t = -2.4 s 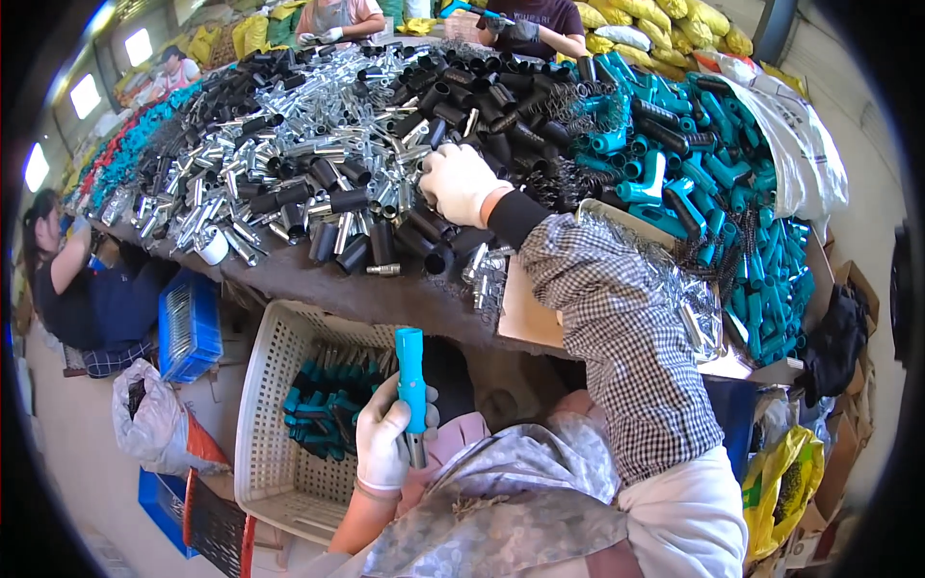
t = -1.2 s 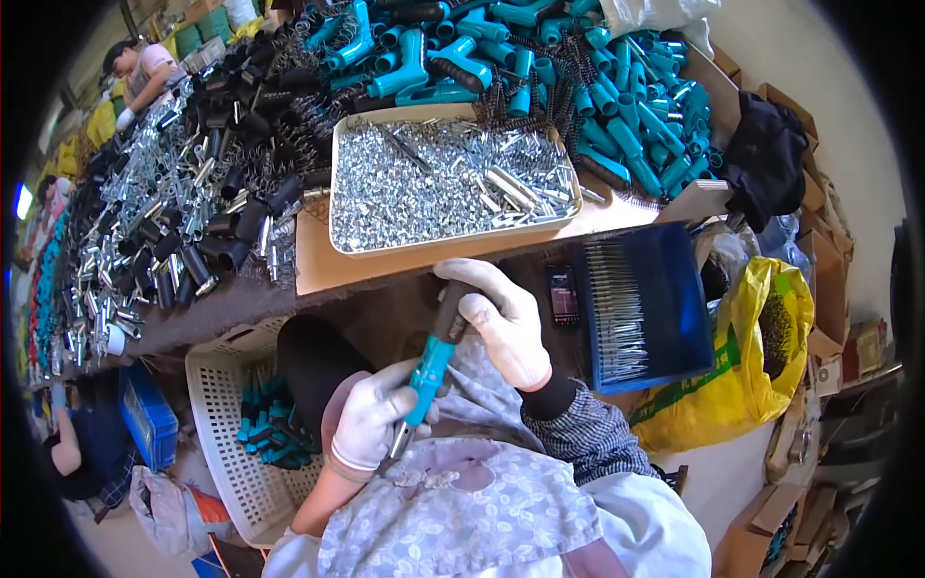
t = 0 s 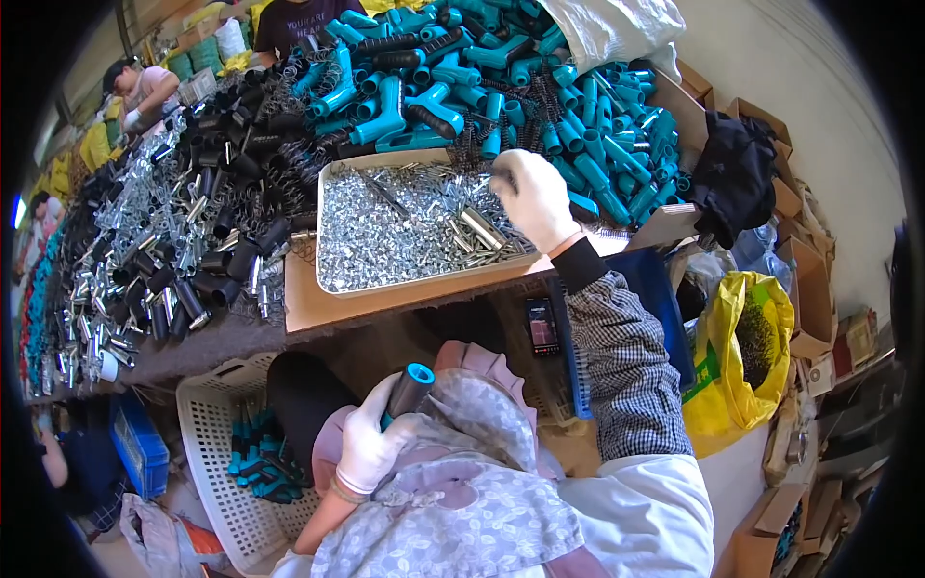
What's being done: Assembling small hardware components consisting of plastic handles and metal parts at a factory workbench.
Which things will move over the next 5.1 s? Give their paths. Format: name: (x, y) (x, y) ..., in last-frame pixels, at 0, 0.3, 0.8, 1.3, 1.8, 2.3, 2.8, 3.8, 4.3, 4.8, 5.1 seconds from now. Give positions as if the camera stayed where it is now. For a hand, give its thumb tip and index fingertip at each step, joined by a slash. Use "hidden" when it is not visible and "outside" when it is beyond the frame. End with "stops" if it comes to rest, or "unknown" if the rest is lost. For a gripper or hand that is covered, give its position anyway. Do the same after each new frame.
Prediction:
teal barrel with metal tube: (396, 410) (376, 402) (357, 404) (339, 418) (336, 442) (336, 477) (340, 463) hidden hidden hidden hidden
black plastic sleeve: (409, 393) (390, 383) (372, 384) (357, 394) (365, 420) (379, 456) (371, 451) (361, 455) (376, 449) (349, 410) (389, 436)
dark coil spring: hidden hidden (397, 342) (382, 355) (399, 404) hidden hidden hidden hidden hidden hidden
teal pistol-grip handle: (434, 110) (434, 110) (421, 103) (491, 235) (451, 381) (446, 373) (455, 415) (418, 420) (425, 413) (400, 372) (433, 426)
left hand: (424, 415)/(401, 379) (401, 409)/(385, 372) (390, 418)/(362, 359) (371, 425)/(349, 377) (370, 454)/(359, 402) (372, 478)/(386, 448) (358, 462)/(350, 446) (362, 455)/(349, 444) (360, 454)/(352, 444) (359, 436)/(350, 422) (368, 446)/(358, 433)
right hand: (494, 182)/(500, 170) (417, 337)/(416, 332) (401, 137)/(413, 101) (467, 239)/(457, 203) (441, 402)/(415, 382) (440, 444)/(403, 446) (447, 352)/(414, 323) (407, 372)/(368, 361) (384, 396)/(379, 385) (406, 395)/(392, 356) (392, 384)/(390, 380)

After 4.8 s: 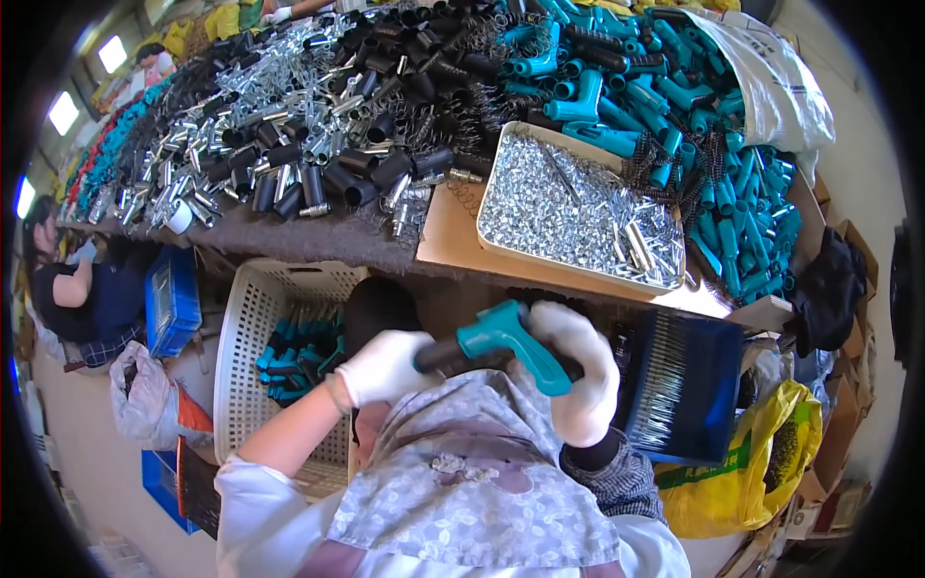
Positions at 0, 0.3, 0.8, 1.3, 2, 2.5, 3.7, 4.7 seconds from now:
teal barrel with metal tube: hidden hidden (476, 350) (458, 354) (487, 380) (488, 384) hidden hidden
black plastic sleeve: (439, 355) (469, 396) (493, 392) hidden hidden hidden hidden hidden
teal pistol-grip handle: (517, 341) (513, 403) (508, 416) (563, 377) (590, 390) (595, 385) (542, 364) (529, 417)
steel nozzle tip: (314, 211) (314, 211) (320, 210) (395, 322) (409, 352) (420, 363) hidden hidden
left hand: (438, 384)/(434, 368) (443, 398)/(440, 381) (323, 220)/(316, 207) (380, 305)/(386, 303) (418, 366)/(413, 331) (433, 375)/(434, 359) (459, 374)/(468, 381) (463, 360)/(457, 392)
right hand: (541, 365)/(543, 324) (496, 348)/(490, 344) (469, 367)/(459, 355) (454, 371)/(450, 322) (473, 393)/(472, 365) (475, 392)/(476, 365) (453, 420)/(448, 411) (452, 408)/(451, 404)

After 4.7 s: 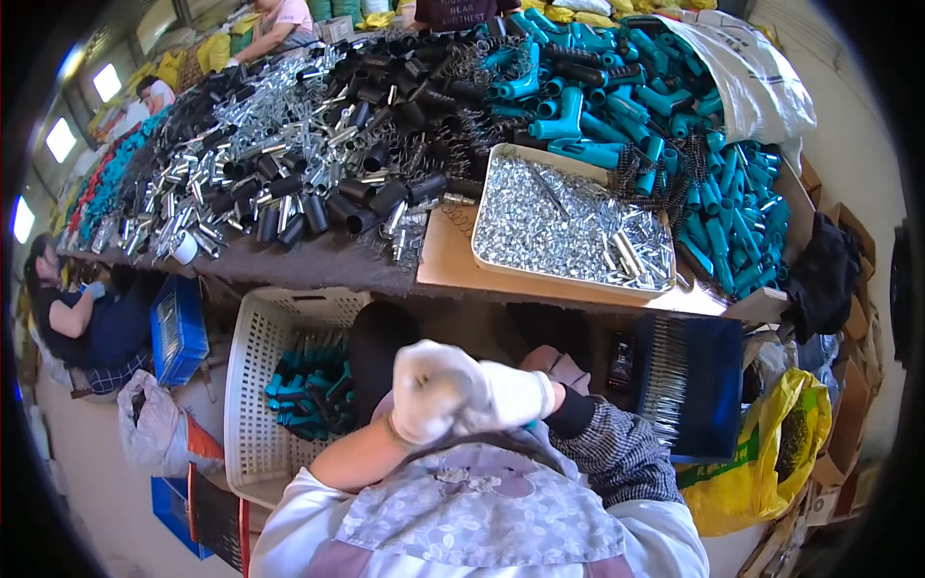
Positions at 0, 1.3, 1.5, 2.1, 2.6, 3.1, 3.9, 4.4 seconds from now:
black plastic sleeve: hidden (482, 383) hidden hidden hidden (493, 363) hidden hidden
teal pistol-grip handle: (532, 425) (445, 412) (448, 367) (456, 368) (464, 370) (473, 372) hidden hidden
left hand: (462, 370)/(459, 403) (471, 409)/(473, 393) (445, 323)/(452, 327) (473, 285)/(472, 281) (495, 313)/(490, 292) (489, 388)/(480, 368) (447, 375)/(466, 399) (484, 435)/(496, 429)
right hand: (457, 421)/(456, 417) (534, 326)/(514, 326) (521, 330)/(520, 322) (533, 291)/(535, 283) (535, 290)/(536, 282) (529, 327)/(519, 321) (450, 426)/(440, 415) (446, 475)/(439, 463)

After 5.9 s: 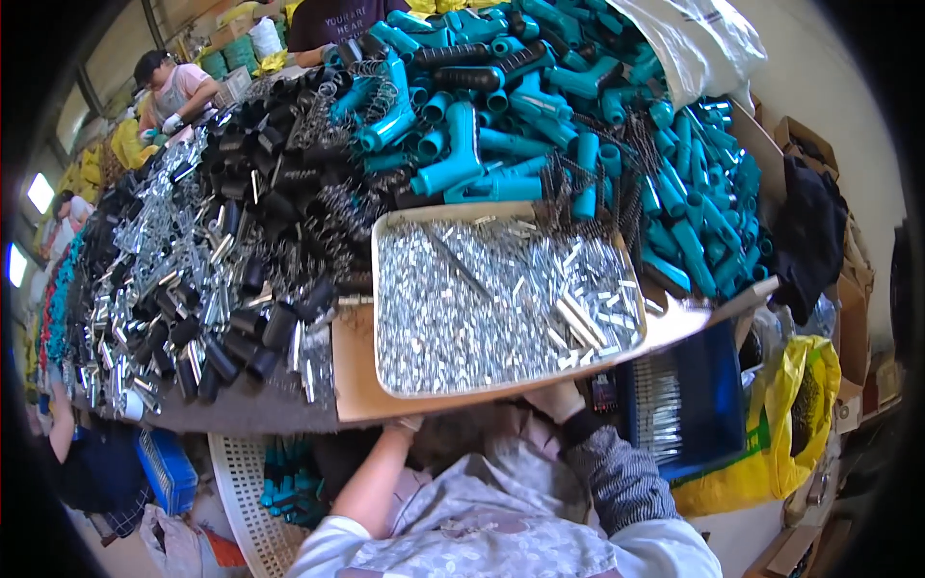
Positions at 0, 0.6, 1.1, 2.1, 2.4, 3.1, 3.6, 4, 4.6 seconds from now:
teal barrel with metal tube: hidden hidden hidden hidden hidden hidden (511, 475) (452, 418) hidden
black plastic sleeve: hidden hidden hidden hidden hidden hidden (466, 506) (444, 437) hidden
teal pistol-grip handle: hidden hidden (426, 450) hidden hidden (512, 450) (419, 539) (427, 470) (437, 465)
left hand: (430, 389)/(419, 370) (444, 401)/(435, 383) (455, 431)/(448, 423) outside/(450, 567) outside (425, 570)/(440, 565) (428, 547)/(421, 513) (430, 494)/(411, 464) (442, 480)/(429, 457)
right hand: (520, 374)/(510, 352) (534, 384)/(535, 358) (498, 395)/(496, 382) (437, 561)/(414, 547) outside (431, 531)/(416, 512) (574, 392)/(543, 408) (452, 368)/(444, 379) (403, 391)/(406, 389)

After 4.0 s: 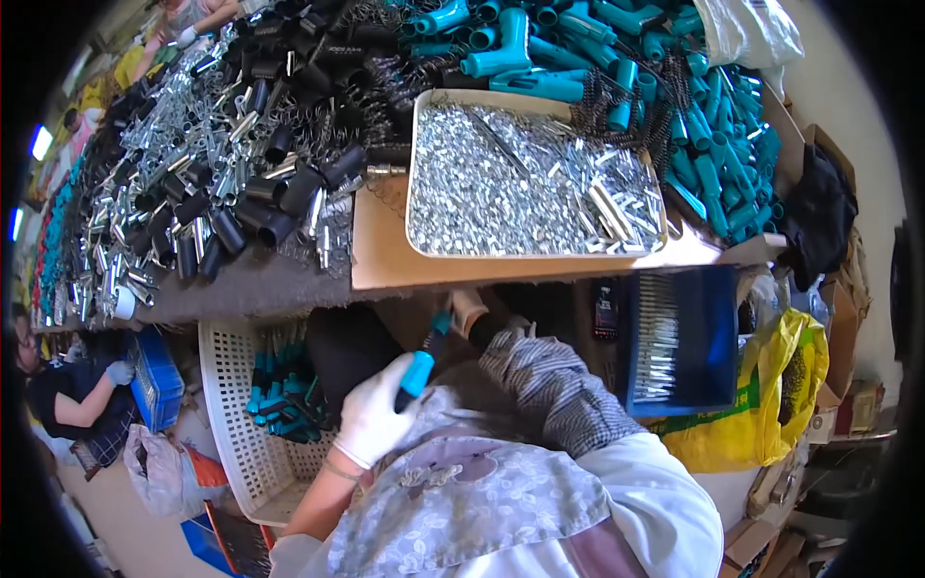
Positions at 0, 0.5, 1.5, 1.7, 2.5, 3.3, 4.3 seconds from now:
teal barrel with metal tube: (441, 322) hidden hidden hidden (230, 389) (280, 491) hidden
black plastic sleeve: (432, 342) hidden hidden hidden (217, 407) (292, 484) hidden
teal pistol-grip handle: (413, 379) (424, 371) hidden hidden (196, 445) (309, 478) hidden
steel nozzle tip: hidden hidden hidden hidden (245, 368) (266, 498) hidden
left hand: (418, 397)/(400, 364) (429, 388)/(416, 363) (446, 356)/(443, 354) (445, 362)/(436, 355) (228, 463)/(214, 446) (205, 255)/(205, 237) (251, 184)/(247, 178)
right hand: (440, 279)/(431, 290) (389, 303)/(391, 302) (417, 314)/(419, 309) (414, 320)/(417, 315) (478, 322)/(467, 321) (355, 326)/(344, 323) (233, 125)/(240, 124)

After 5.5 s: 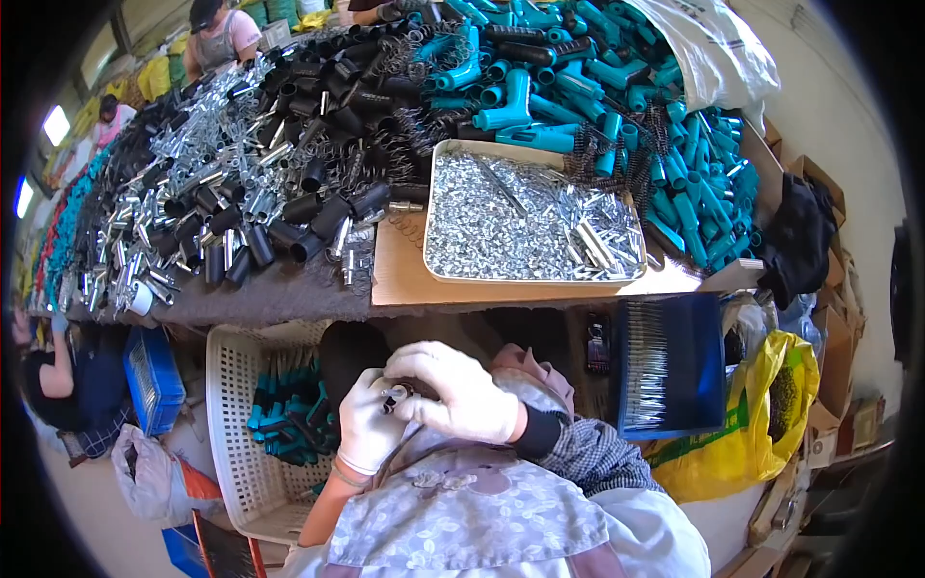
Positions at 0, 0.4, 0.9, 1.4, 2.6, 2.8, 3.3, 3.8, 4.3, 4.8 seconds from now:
slotted steel tube: (393, 400) (417, 402) (398, 375) (426, 372) (462, 416) (466, 409) (454, 406) (417, 381) (412, 389) (409, 422)
steel inner insert: (399, 392) (439, 405) (441, 382) (468, 376) hidden hidden hidden hidden hidden hidden
dark coil spring: hidden hidden (510, 310) (496, 379) hidden hidden hidden (433, 352) (434, 355) (436, 404)
long steel pin: hidden hidden hidden hidden hidden hidden (645, 353) (463, 405) (464, 409) (503, 389)
left hand: (409, 402)/(405, 388) (434, 414)/(428, 392) (380, 369)/(371, 343) (396, 367)/(392, 338) (461, 426)/(464, 407) (462, 421)/(463, 401) (456, 417)/(457, 395) (422, 400)/(413, 370) (414, 403)/(410, 370) (412, 436)/(411, 409)
right hand: (406, 404)/(398, 369) (487, 183)/(487, 174) (553, 307)/(540, 298) (530, 377)/(516, 371) (641, 360)/(640, 362) (631, 375)/(632, 371) (642, 362)/(646, 361) (470, 411)/(455, 394) (469, 419)/(459, 408) (523, 392)/(516, 386)

